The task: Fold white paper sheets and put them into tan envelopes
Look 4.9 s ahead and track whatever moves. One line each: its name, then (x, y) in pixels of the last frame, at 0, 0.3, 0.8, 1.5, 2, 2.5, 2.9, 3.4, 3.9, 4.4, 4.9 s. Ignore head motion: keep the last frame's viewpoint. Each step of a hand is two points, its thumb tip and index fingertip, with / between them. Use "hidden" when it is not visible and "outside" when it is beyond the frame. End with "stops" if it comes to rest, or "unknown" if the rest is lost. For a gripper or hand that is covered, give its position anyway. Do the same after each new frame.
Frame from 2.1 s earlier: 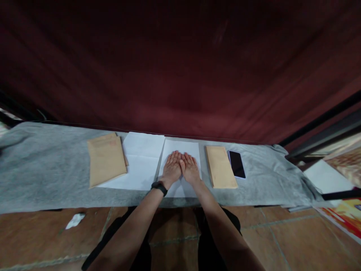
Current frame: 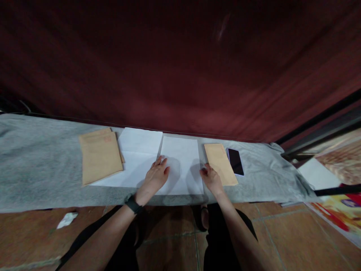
white paper sheet: (180, 163) (180, 164) (183, 159) (179, 135) (183, 162) (181, 164) (178, 165) (179, 166) (180, 158) (179, 153) (179, 155)
left hand: (167, 168)/(167, 160) (166, 166)/(164, 157) (164, 172)/(173, 159) (164, 141)/(164, 139) (174, 156)/(172, 150) (173, 160)/(171, 154) (169, 159)/(167, 152) (161, 198)/(171, 173) (165, 171)/(162, 170) (164, 160)/(163, 154) (163, 161)/(161, 149)
right hand: (202, 172)/(203, 166) (200, 174)/(200, 164) (207, 165)/(204, 159) (207, 153)/(204, 148) (199, 168)/(199, 166) (204, 179)/(195, 169) (205, 184)/(189, 176) (202, 182)/(194, 177) (199, 164)/(199, 169) (197, 161)/(198, 156) (196, 161)/(198, 152)

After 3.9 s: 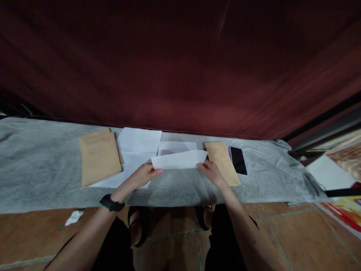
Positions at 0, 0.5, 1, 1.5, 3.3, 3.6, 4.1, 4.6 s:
left hand: (163, 172)/(160, 172) (163, 161)/(162, 154) (161, 162)/(160, 149) (165, 163)/(172, 153) (183, 166)/(185, 153) (176, 163)/(174, 153) (170, 166)/(167, 154) (179, 171)/(180, 159)
right hand: (198, 164)/(199, 169) (198, 161)/(198, 155) (196, 161)/(199, 152) (196, 159)/(196, 150) (176, 156)/(176, 149) (179, 162)/(182, 153) (188, 163)/(196, 153) (180, 168)/(182, 157)

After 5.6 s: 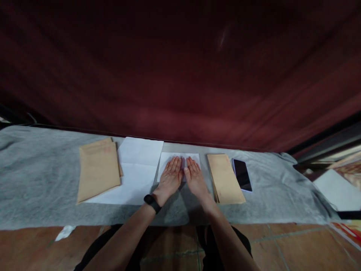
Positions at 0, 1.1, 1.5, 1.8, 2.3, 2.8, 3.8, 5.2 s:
white paper sheet: (180, 167) (180, 167) (181, 168) (184, 178) stops
left hand: (180, 172)/(180, 161) (176, 164)/(173, 155) (178, 167)/(175, 157) (181, 176)/(179, 164) (185, 183)/(187, 169) (182, 184)/(183, 171) (179, 190)/(176, 175) (177, 202)/(171, 185)
right hand: (187, 169)/(187, 159) (200, 166)/(203, 161) (200, 170)/(198, 168) (204, 179)/(202, 178) (188, 181)/(188, 169) (186, 185)/(190, 173) (194, 188)/(199, 176) (194, 204)/(202, 187)

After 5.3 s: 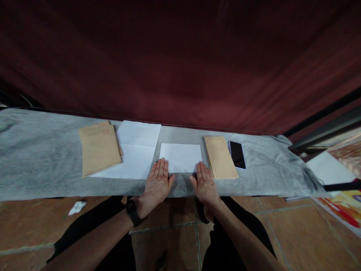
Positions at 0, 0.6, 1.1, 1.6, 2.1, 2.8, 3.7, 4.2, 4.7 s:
left hand: (173, 175)/(167, 162) (178, 174)/(180, 160) (176, 170)/(173, 156) (175, 165)/(171, 153) (180, 158)/(181, 148) (176, 156)/(171, 145) (181, 166)/(183, 155) (182, 167)/(182, 156) (177, 168)/(178, 156)
right hand: (191, 177)/(198, 165) (183, 173)/(185, 161) (186, 171)/(193, 158) (190, 165)/(195, 155) (182, 155)/(183, 148) (188, 155)/(195, 147) (182, 164)/(184, 154) (186, 166)/(188, 155) (188, 166)/(191, 155)

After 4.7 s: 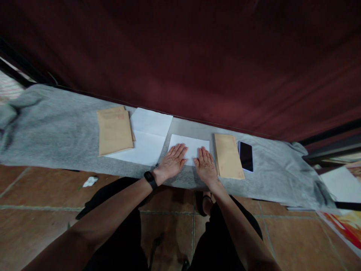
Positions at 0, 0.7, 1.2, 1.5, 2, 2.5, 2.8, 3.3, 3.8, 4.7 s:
left hand: (185, 160)/(187, 149) (181, 159)/(182, 148) (183, 160)/(185, 148) (187, 164)/(191, 152) (183, 161)/(184, 149) (182, 161)/(183, 148) (185, 164)/(189, 152) (180, 159)/(182, 147) (181, 159)/(182, 146) (189, 153)/(191, 143)

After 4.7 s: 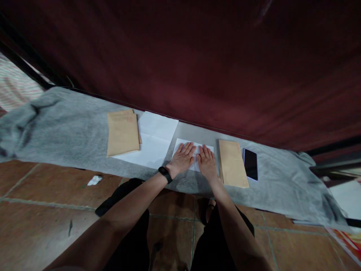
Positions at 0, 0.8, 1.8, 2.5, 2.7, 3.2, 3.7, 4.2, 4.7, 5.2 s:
white paper sheet: (193, 155) (193, 155) (193, 155) (193, 155) (193, 155) (193, 155) (193, 156) (191, 163) (197, 173) (198, 173)
left hand: (193, 158)/(196, 148) (190, 153)/(188, 143) (194, 164)/(197, 154) (190, 168)/(191, 157) (187, 170)/(188, 158) (186, 173)/(189, 161) (180, 163)/(178, 152) (181, 178)/(180, 175) (175, 182)/(180, 174) (183, 171)/(184, 158)
right hand: (198, 156)/(200, 148) (200, 155)/(205, 146) (200, 154)/(206, 147) (200, 154)/(206, 146) (200, 154)/(206, 146) (196, 175)/(201, 164) (198, 175)/(206, 165) (190, 183)/(187, 169) (200, 194)/(195, 188) (210, 189)/(218, 178)

